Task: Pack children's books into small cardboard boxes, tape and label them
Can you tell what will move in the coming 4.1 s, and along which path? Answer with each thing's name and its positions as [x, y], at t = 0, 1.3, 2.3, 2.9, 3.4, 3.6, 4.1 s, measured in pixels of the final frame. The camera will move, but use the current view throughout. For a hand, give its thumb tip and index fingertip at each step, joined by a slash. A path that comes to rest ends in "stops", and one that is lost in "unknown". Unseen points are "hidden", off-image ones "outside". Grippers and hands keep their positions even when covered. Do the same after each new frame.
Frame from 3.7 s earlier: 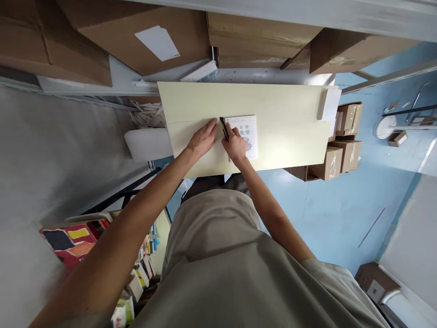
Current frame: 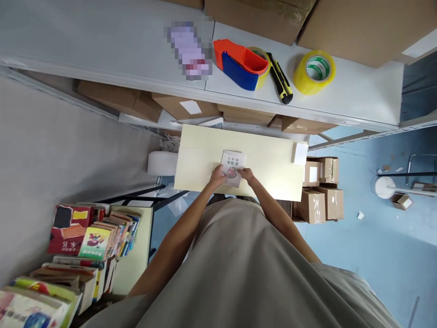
children's book in translucent wrap: [232, 168] [245, 139] [205, 154] [192, 145] [194, 144] stops
left hand: [234, 175]/[229, 166] [249, 171]/[251, 157] [197, 157]/[203, 156] [182, 151]/[185, 147] [182, 153]/[183, 146] [168, 165]/[170, 160] [113, 291]/[122, 282]
right hand: [235, 169]/[238, 171] [249, 143]/[250, 157] [220, 147]/[224, 152] [199, 144]/[203, 148] [204, 144]/[209, 142] [200, 144]/[204, 142] [139, 226]/[145, 214]

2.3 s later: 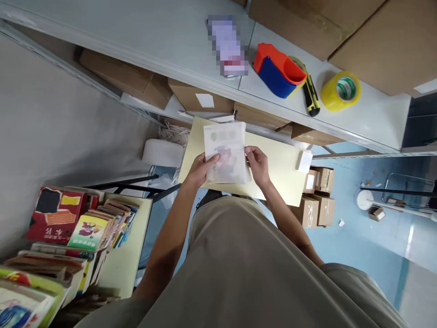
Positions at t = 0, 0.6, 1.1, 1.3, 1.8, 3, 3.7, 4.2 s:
children's book in translucent wrap: [226, 153] [202, 140] [204, 139] stops
small cardboard box with white labels: hidden hidden hidden hidden outside outside [107, 313] [226, 215]
left hand: [220, 155]/[220, 153] [191, 144]/[194, 140] [191, 146]/[191, 139] [176, 157]/[179, 152] [115, 284]/[124, 275] outside outside [179, 231]/[178, 224]
right hand: [245, 149]/[243, 153] [211, 139]/[213, 144] [214, 140]/[220, 139] [212, 140]/[216, 138] [147, 218]/[153, 206] outside [210, 275]/[221, 243] [279, 211]/[279, 195]

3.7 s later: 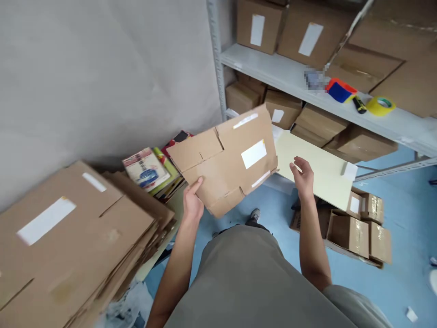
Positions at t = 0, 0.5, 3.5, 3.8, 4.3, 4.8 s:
small cardboard box with white labels: [229, 159] [288, 157] [307, 154] [302, 157] stops
left hand: [202, 178]/[202, 177] [265, 149]/[261, 150] [307, 133]/[298, 131] [301, 136]/[294, 132] [303, 132]/[296, 127] [309, 137]/[314, 119]
right hand: [290, 163]/[293, 159] [335, 161]/[332, 159] [352, 142]/[335, 146] [340, 143]/[333, 148] [344, 142]/[339, 148] [336, 146]/[345, 139]

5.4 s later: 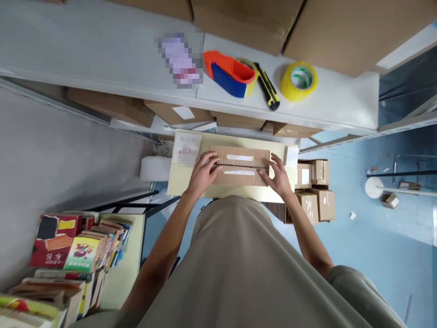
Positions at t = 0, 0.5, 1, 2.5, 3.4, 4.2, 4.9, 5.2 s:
small cardboard box with white labels: [239, 166] [243, 162] [243, 162] [243, 162] [247, 166] [246, 168] [245, 166] [250, 167]
orange and blue tape dispenser: [230, 74] [227, 77] [226, 106] [198, 177] [215, 165] [210, 171] [214, 170] [222, 170]
left hand: [220, 166]/[222, 161] [217, 79]/[223, 82] [210, 140]/[209, 133] [187, 169]/[195, 175] [212, 161]/[214, 167] [231, 175]/[227, 164] [231, 166]/[222, 144] [235, 169]/[235, 151]
right hand: [260, 171]/[263, 161] [230, 91]/[233, 73] [212, 122]/[223, 113] [187, 185]/[213, 182] [201, 169]/[229, 170] [198, 175]/[222, 177] [202, 173]/[225, 176] [208, 174]/[234, 174]

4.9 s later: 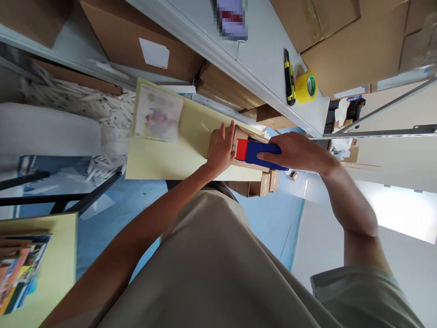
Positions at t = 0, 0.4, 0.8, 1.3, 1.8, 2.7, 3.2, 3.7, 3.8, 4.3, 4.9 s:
small cardboard box with white labels: [236, 149] [240, 150] [246, 151] [241, 152] [243, 155] [242, 154] [245, 154] [250, 156] [253, 155] [264, 159] [264, 159]
orange and blue tape dispenser: [259, 153] [263, 154] [275, 154] [272, 156] [272, 157] [279, 162] [282, 163] [273, 161] [280, 156] [281, 85] [267, 53]
left hand: [240, 149]/[233, 124] [239, 151]/[242, 134] [235, 153]/[239, 139] [238, 154]/[238, 139] [247, 175]/[251, 139] [235, 169]/[246, 140] [234, 169]/[247, 140] [238, 172]/[247, 141] [245, 174]/[250, 142] [280, 121]/[292, 97] [239, 143]/[227, 129]
right hand: [255, 156]/[270, 159] [259, 156]/[274, 158] [273, 157]/[282, 160] [274, 159]/[277, 160] [276, 160]/[275, 161] unknown

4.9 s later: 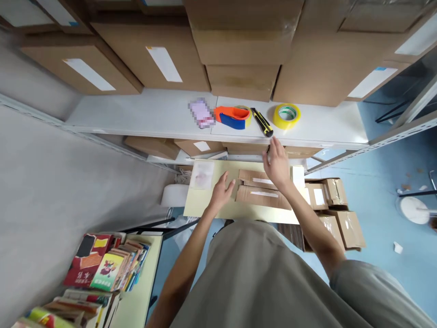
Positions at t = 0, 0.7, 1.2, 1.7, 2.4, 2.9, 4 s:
children's book in translucent wrap: [202, 176] [202, 176] [202, 176] [202, 176] [202, 176] [202, 176] [197, 166]
small cardboard box with white labels: [264, 190] [264, 187] [246, 178] [246, 184] [250, 183] [250, 184] [247, 183]
left hand: [235, 179]/[229, 171] [244, 183]/[242, 190] [226, 204]/[227, 200] [222, 183]/[224, 181] [226, 186]/[223, 184] [208, 182]/[210, 184] [200, 178]/[199, 173]
right hand: [264, 152]/[267, 137] [288, 186]/[282, 191] [272, 200]/[269, 194] [272, 183]/[269, 184] [278, 185]/[277, 185] [281, 184]/[283, 186] [268, 180]/[269, 181]

